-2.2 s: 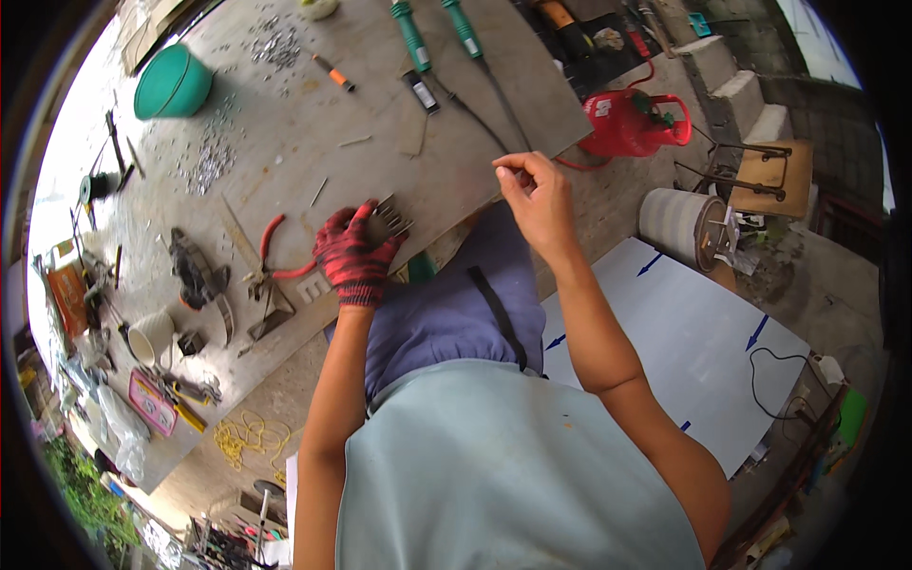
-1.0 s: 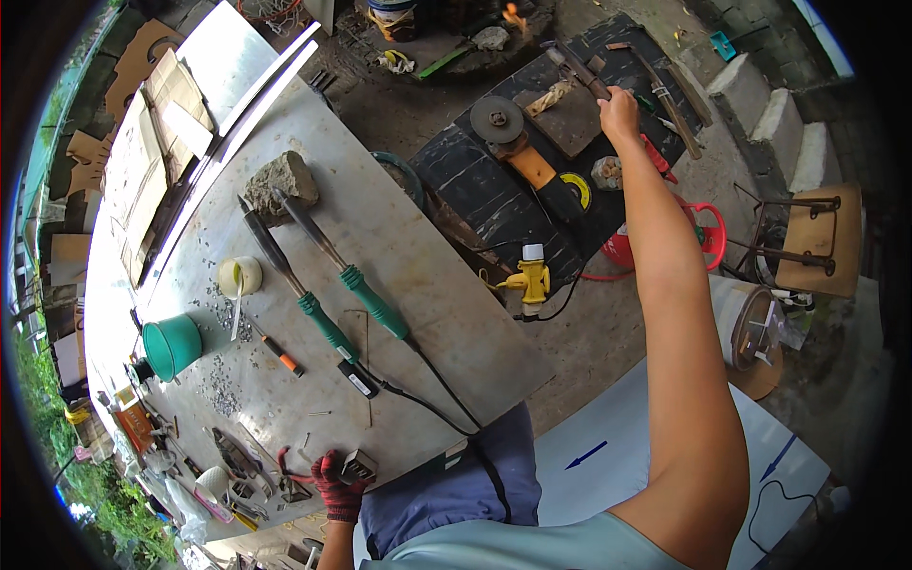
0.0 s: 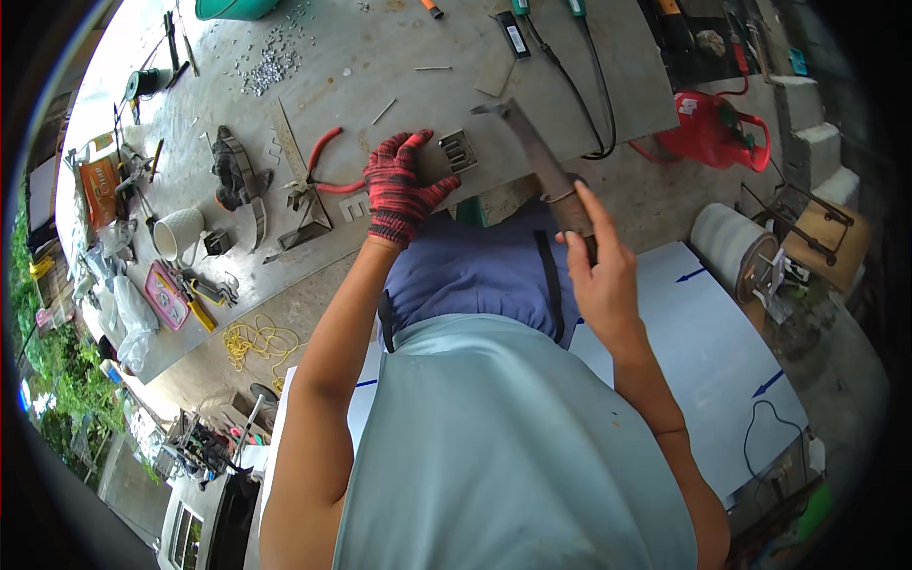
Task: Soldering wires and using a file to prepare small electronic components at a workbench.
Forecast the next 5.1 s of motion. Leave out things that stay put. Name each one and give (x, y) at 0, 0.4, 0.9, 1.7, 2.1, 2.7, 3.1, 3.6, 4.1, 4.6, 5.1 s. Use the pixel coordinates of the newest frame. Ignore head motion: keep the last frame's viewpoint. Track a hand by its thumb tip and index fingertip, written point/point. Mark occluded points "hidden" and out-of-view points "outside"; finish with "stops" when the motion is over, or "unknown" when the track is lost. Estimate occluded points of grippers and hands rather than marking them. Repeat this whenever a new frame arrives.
rusty hatchet-head soldering iron: (544, 164) (499, 191) (493, 187) (485, 182) (490, 183) (494, 181) (490, 187) stops
left hand: (450, 185)/(424, 135) (457, 168)/(436, 128) (455, 168)/(436, 130) (450, 172)/(431, 135) (440, 163)/(425, 134) (428, 139)/(423, 137) stops
right hand: (574, 229)/(587, 178) (529, 242)/(539, 197) (519, 236)/(527, 190) (513, 245)/(519, 196) (515, 248)/(520, 199) (514, 248)/(523, 198) (514, 249)/(516, 201) (516, 244)/(525, 197) stops

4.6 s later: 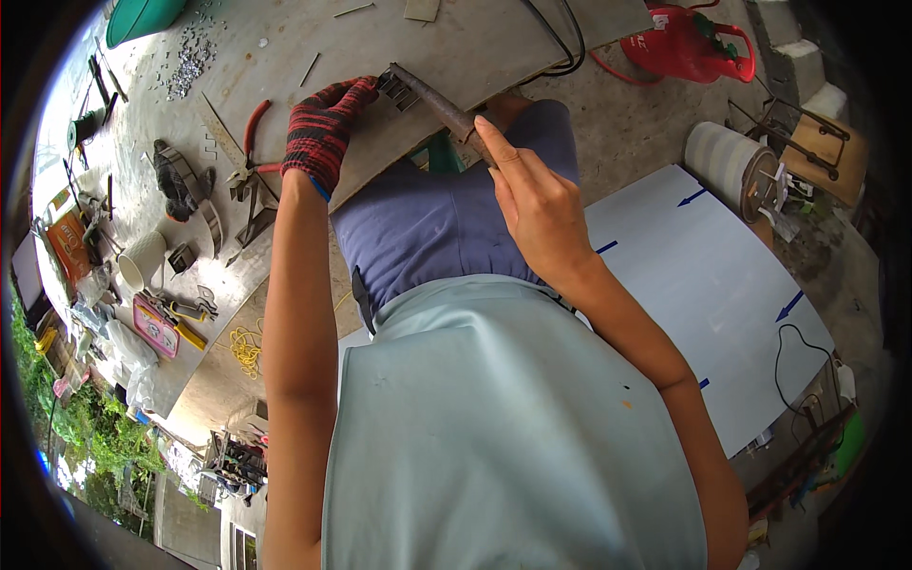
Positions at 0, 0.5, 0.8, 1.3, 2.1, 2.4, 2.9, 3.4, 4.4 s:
rusty hatchet-head soldering iron: (446, 113) (445, 113) (495, 99) (649, 68) (728, 9) hidden hidden hidden hidden
small slotted metal workpiece: (399, 90) (398, 91) (401, 89) (399, 99) (395, 99) (383, 114) (368, 146) (365, 141) (391, 118)
left hand: (368, 83)/(368, 82) (368, 83)/(368, 83) (367, 84)/(367, 84) (347, 124)/(349, 98) (401, 129)/(356, 87) (385, 142)/(345, 109) (343, 151)/(324, 141) (368, 155)/(328, 136) (410, 136)/(376, 91)
right hand: (498, 176)/(484, 119) (497, 175)/(483, 118) (535, 172)/(536, 111) (647, 141)/(653, 119) (719, 61)/(728, 53) outside unknown

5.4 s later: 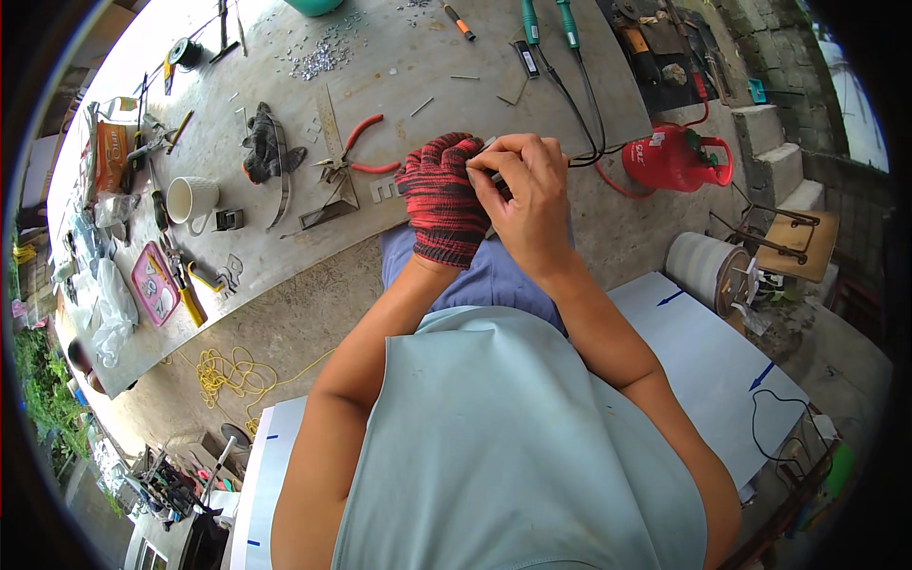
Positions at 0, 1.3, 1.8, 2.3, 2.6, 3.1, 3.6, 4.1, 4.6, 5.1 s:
small slotted metal workpiece: (489, 164) (470, 146) stops
short thin metal rod: (465, 77) hidden (488, 114) (497, 142) (490, 153) (529, 17) outside outside outside outside
left hand: (490, 172)/(475, 147) (452, 179)/(437, 140) (470, 147)/(464, 131) (469, 153)/(479, 150) (461, 164)/(472, 161) (426, 153)/(413, 132) (427, 166)/(420, 144) stops
right hand: (479, 172)/(481, 161) (470, 82)/(470, 72) (483, 116)/(480, 107) (492, 152)/(488, 140) (497, 155)/(494, 145) (539, 16)/(541, 15) outside outside outside outside

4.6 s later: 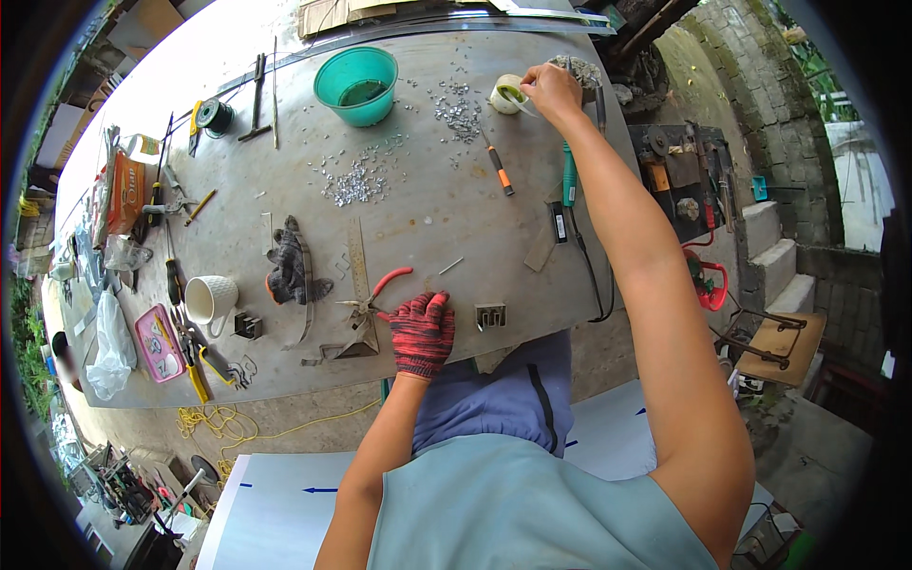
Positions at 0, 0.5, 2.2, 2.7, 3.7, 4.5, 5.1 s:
short thin metal rod: (520, 84) (527, 73) (549, 118) (514, 86) (523, 233) (476, 298) (474, 290)
left hand: (447, 314)/(444, 295) (448, 313)/(444, 295) (468, 325)/(457, 294) (469, 333)/(460, 300) (475, 323)/(462, 291) (457, 313)/(455, 289) (469, 290)/(462, 284)
right hand: (525, 87)/(527, 84) (537, 72)/(542, 70) (557, 130)/(564, 125) (519, 84)/(520, 84) (538, 235)/(541, 231) (483, 303)/(488, 300) (477, 298)/(481, 292)

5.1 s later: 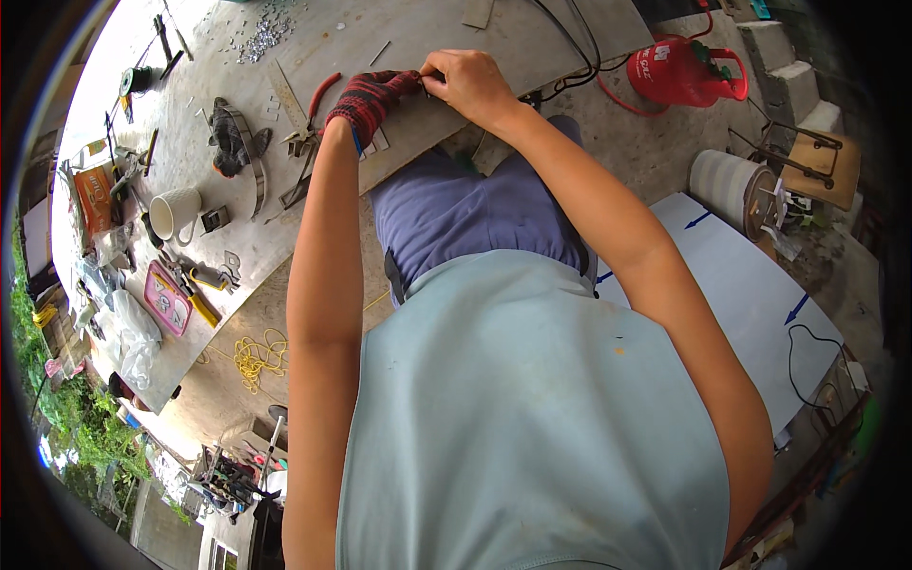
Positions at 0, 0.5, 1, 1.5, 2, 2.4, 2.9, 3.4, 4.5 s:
small slotted metal workpiece: (429, 84) (431, 83) (447, 83) (434, 76) (459, 68) (461, 66) (442, 79) stops
left hand: (416, 76)/(413, 81) (420, 81)/(416, 81) (405, 77)/(406, 80) (426, 80)/(428, 76) (459, 73)/(435, 76) (454, 69)/(435, 73) (430, 76)/(424, 77) (406, 83)/(410, 84) (415, 84)/(414, 80)
right hand: (425, 78)/(428, 72) (428, 79)/(426, 71) (470, 57)/(466, 51) (441, 76)/(437, 67) (445, 72)/(441, 65) (446, 67)/(448, 64) (462, 60)/(456, 45) (482, 68)/(473, 58) (427, 79)/(424, 71)

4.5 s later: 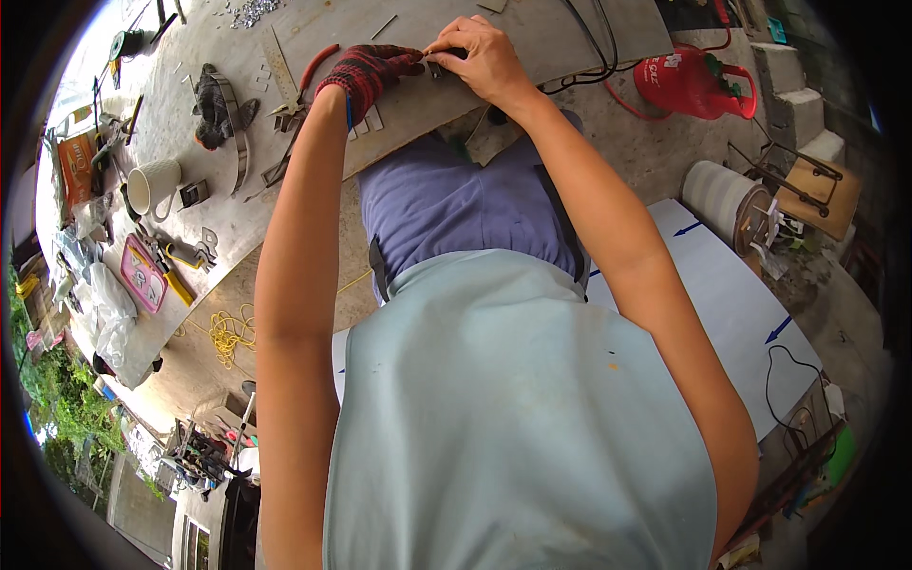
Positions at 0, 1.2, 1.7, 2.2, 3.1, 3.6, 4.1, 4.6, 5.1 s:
small slotted metal workpiece: (443, 64) (449, 68) (454, 72) (456, 76) (462, 76) (444, 76) (435, 65) stops
left hand: (418, 63)/(417, 58) (428, 61)/(422, 65) (434, 68)/(422, 71) (436, 72)/(425, 78) (438, 72)/(426, 77) (423, 71)/(413, 74) (422, 61)/(413, 59) (429, 86)/(412, 56) (420, 60)/(410, 59)
right hand: (431, 58)/(429, 49) outside outside outside outside outside (433, 58)/(429, 48) stops

